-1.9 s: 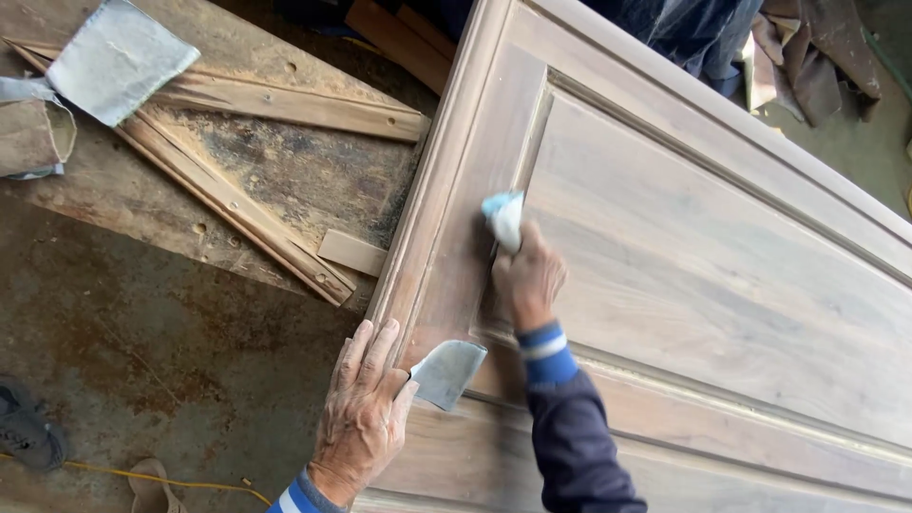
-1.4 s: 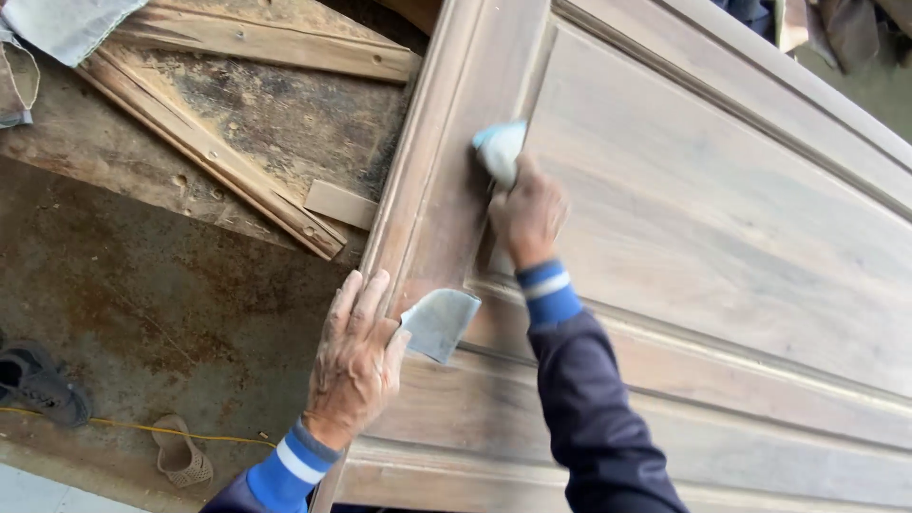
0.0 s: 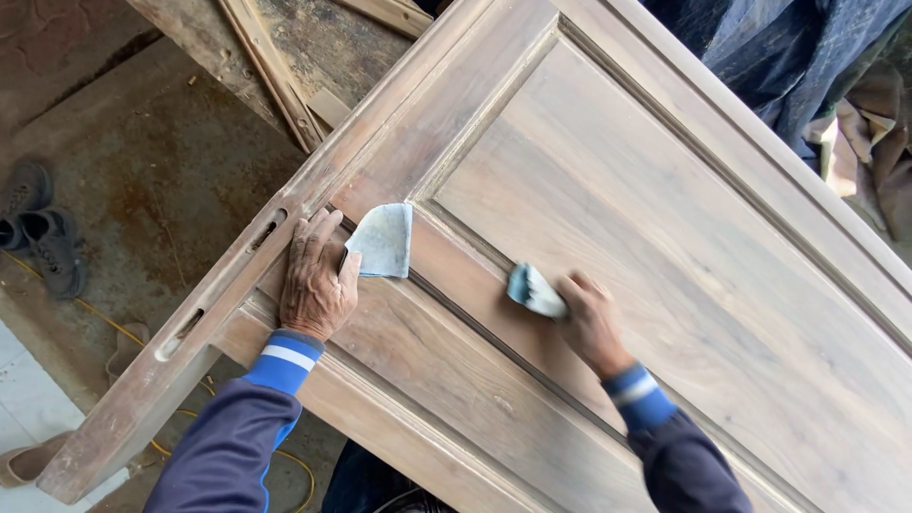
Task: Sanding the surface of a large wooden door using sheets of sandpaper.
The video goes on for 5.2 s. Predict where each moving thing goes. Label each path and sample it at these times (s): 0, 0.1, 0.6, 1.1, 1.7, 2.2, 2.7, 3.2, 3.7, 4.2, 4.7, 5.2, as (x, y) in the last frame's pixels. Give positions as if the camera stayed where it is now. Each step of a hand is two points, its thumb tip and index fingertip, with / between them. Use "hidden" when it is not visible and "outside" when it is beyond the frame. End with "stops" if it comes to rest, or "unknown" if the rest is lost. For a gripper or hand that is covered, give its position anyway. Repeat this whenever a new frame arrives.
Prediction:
worn folded blue-grey sandpaper: (534, 291) (553, 301) (593, 323) (530, 288) (578, 325) (639, 361) (704, 404) (527, 261) (483, 181) (524, 62) (511, 34) (443, 111)
square folded pale blue sandpaper: (382, 239) (383, 240) (379, 235) (352, 234) (336, 226) (321, 219) (335, 220) (400, 230) (375, 230) stops
left hand: (357, 253)/(346, 246) (358, 253)/(346, 247) (362, 250)/(349, 236) (344, 254)/(328, 225) (324, 250)/(310, 240) (302, 250)/(291, 252) (327, 237)/(311, 232) (381, 244)/(368, 244) (352, 241)/(345, 230) (343, 235)/(340, 236) (349, 233)/(346, 239) (342, 237)/(339, 237)
right hand: (569, 305)/(560, 297) (576, 310)/(569, 303) (617, 334)/(606, 321) (556, 311)/(555, 288) (613, 341)/(612, 327) (657, 364)/(660, 359) (720, 411)/(721, 406) (551, 282)/(549, 272) (470, 190)/(475, 181) (525, 92)/(529, 82) (511, 65)/(516, 59) (452, 145)/(453, 125)

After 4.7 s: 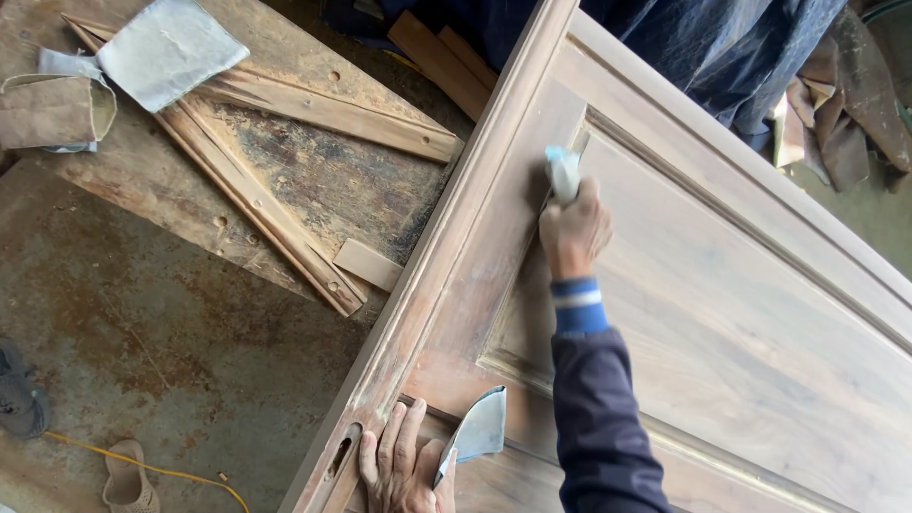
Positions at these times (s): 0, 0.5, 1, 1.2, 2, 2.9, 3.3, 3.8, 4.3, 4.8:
worn folded blue-grey sandpaper: (563, 172) (509, 274) (569, 151) (506, 275) (497, 339) (641, 407) (544, 377) (727, 434) (787, 490) (735, 464)
square folded pale blue sandpaper: (479, 427) (474, 432) (474, 433) (472, 430) (466, 439) (527, 498) (521, 509) (517, 496) outside outside
left hand: (451, 457)/(441, 451) (444, 462)/(434, 452) (448, 460)/(438, 453) (446, 461)/(434, 454) (443, 464)/(432, 456) outside/(494, 501) outside/(495, 505) outside/(491, 500) outside outside
right hand: (566, 205)/(572, 199) (525, 309)/(526, 293) (581, 182)/(582, 162) (520, 311)/(520, 291) (514, 362)/(513, 353) (662, 416)/(659, 412) (576, 378)/(571, 372) (753, 437)/(749, 427) (803, 491)/(806, 488) (752, 467)/(759, 466)

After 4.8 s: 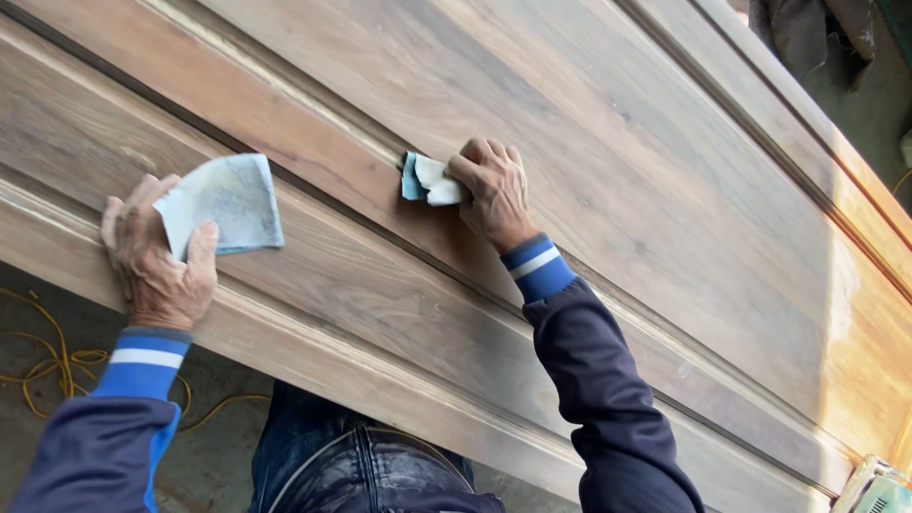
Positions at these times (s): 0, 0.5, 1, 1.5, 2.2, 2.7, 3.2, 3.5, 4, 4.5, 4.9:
worn folded blue-grey sandpaper: (432, 180) (581, 271) (687, 338) (606, 286) (416, 262) outside outside outside outside (391, 254) (351, 235)
square folded pale blue sandpaper: (224, 205) (225, 201) (204, 203) (224, 195) outside outside outside outside outside outside (79, 172)
left hand: (211, 227)/(185, 202) (213, 227)/(184, 196) (183, 248)/(186, 246) (214, 231)/(203, 217) outside outside outside outside outside outside (58, 200)/outside
right hand: (464, 193)/(461, 181) (593, 272)/(590, 262) (692, 339)/(695, 333) (626, 289)/(621, 280) (441, 269)/(426, 254) outside outside outside outside (415, 256)/(403, 252) (380, 229)/(375, 233)

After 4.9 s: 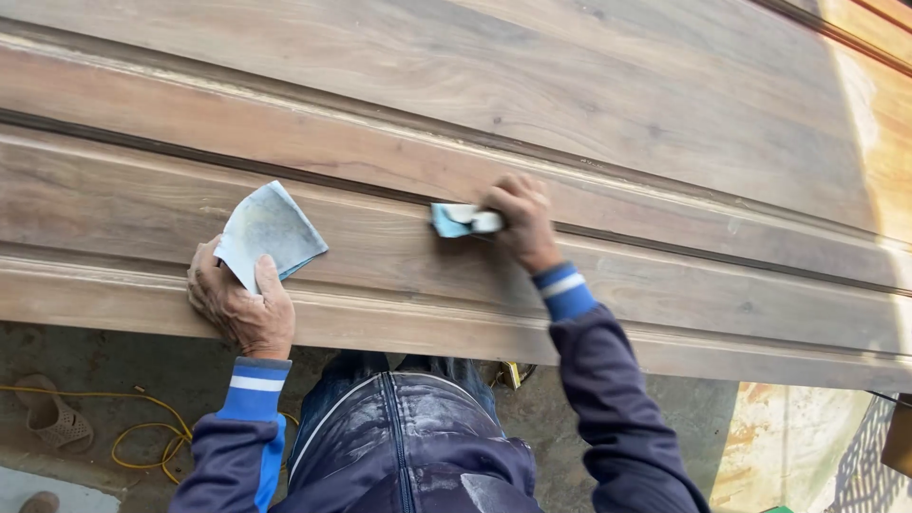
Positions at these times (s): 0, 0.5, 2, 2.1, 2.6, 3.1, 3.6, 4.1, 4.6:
worn folded blue-grey sandpaper: (465, 219) (479, 239) (674, 287) (711, 301) (464, 279) (366, 335) (385, 319) (323, 262) (327, 250)
square folded pale blue sandpaper: (269, 235) (266, 250) (257, 259) (248, 255) (398, 338) (352, 286) (461, 329) (543, 308) (598, 302)
left hand: (265, 259)/(218, 243) (274, 276)/(235, 260) (261, 292)/(238, 274) (259, 277)/(219, 268) (387, 363)/(400, 346) (340, 309)/(337, 298) (387, 354)/(382, 323) (330, 326)/(335, 261) (331, 297)/(354, 240)
right hand: (485, 208)/(484, 211) (511, 236)/(509, 228) (692, 292)/(691, 298) (721, 308)/(727, 312) (442, 309)/(447, 284) (383, 374)/(442, 340) (488, 332)/(479, 311) (577, 307)/(580, 297) (572, 320)/(582, 313)

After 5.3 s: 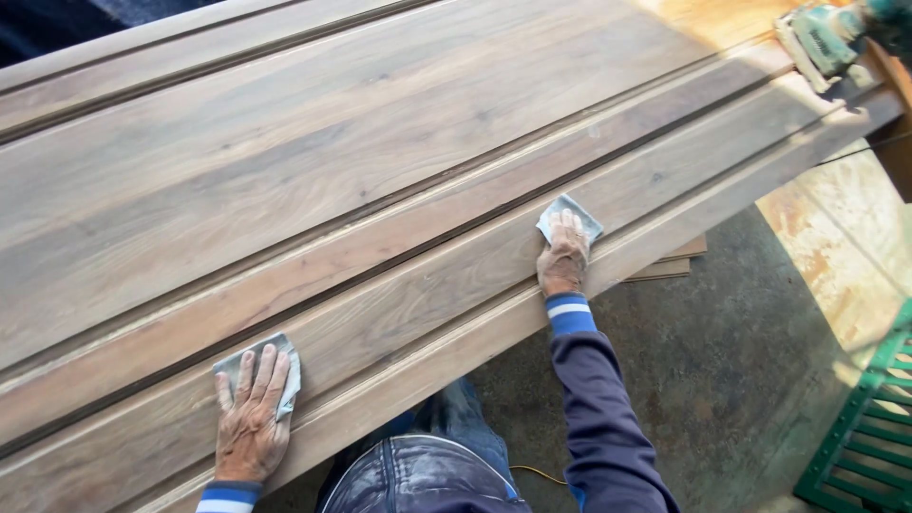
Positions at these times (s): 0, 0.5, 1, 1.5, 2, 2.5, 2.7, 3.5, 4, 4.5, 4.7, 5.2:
worn folded blue-grey sandpaper: (261, 372) (264, 363) (371, 325) (342, 320) (339, 320) (337, 320) (339, 316) (472, 264) (484, 258) (519, 237) (405, 300) (324, 353)
square folded pale blue sandpaper: (569, 224) (559, 217) (589, 221) (561, 211) (602, 189) (587, 198) (464, 274) (651, 184) (651, 184) (635, 181) (639, 170) (463, 278)
left hand: (288, 399)/(286, 356) (289, 394)/(289, 349) (385, 354)/(393, 309) (363, 355)/(365, 305) (362, 350)/(363, 307) (361, 349)/(362, 307) (362, 346)/(361, 305) (479, 298)/(496, 256) (494, 285)/(517, 249) (511, 270)/(538, 234) (416, 341)/(435, 291) (340, 385)/(351, 337)
right hand: (544, 239)/(547, 223) (527, 222)/(534, 214) (571, 229)/(573, 231) (544, 225)/(548, 218) (585, 193)/(587, 185) (557, 208)/(577, 189) (466, 279)/(456, 255) (631, 202)/(635, 175) (631, 203)/(636, 176) (628, 204)/(623, 172) (622, 188)/(625, 163) (470, 306)/(445, 274)

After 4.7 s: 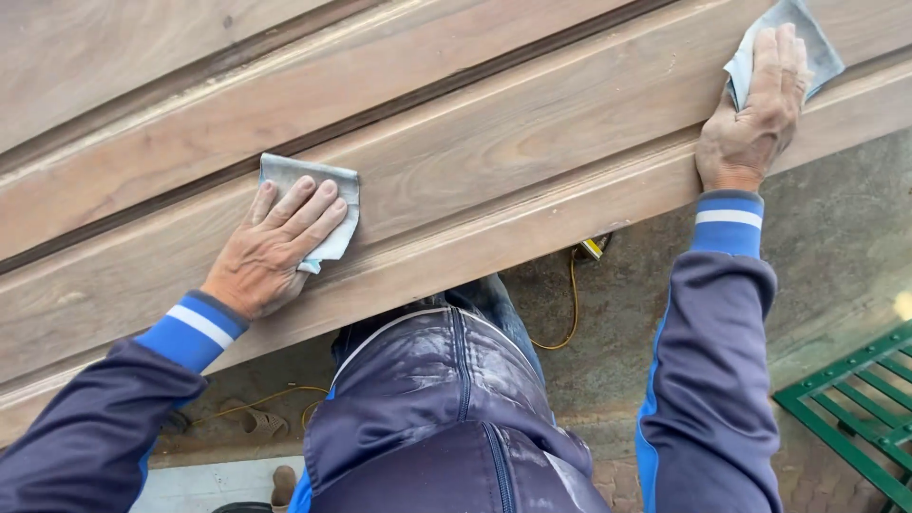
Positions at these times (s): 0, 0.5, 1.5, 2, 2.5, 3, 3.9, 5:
worn folded blue-grey sandpaper: (309, 208) (195, 256) (48, 274) (45, 272) (44, 271) (47, 269) outside outside
square folded pale blue sandpaper: (782, 54) (406, 190) (383, 215) (315, 254) (220, 286) (220, 286) (234, 264) (94, 278)
left hand: (321, 263)/(352, 205) (221, 293)/(228, 244) (104, 310)/(68, 261) (105, 312)/(65, 262) (105, 311)/(67, 262) (103, 310)/(65, 256) outside outside
right hand: (734, 81)/(763, 31) (411, 229)/(376, 180) (373, 240)/(366, 209) (303, 280)/(286, 244) (228, 302)/(189, 272) (247, 297)/(196, 268) (235, 288)/(211, 251) (100, 301)/(60, 264)

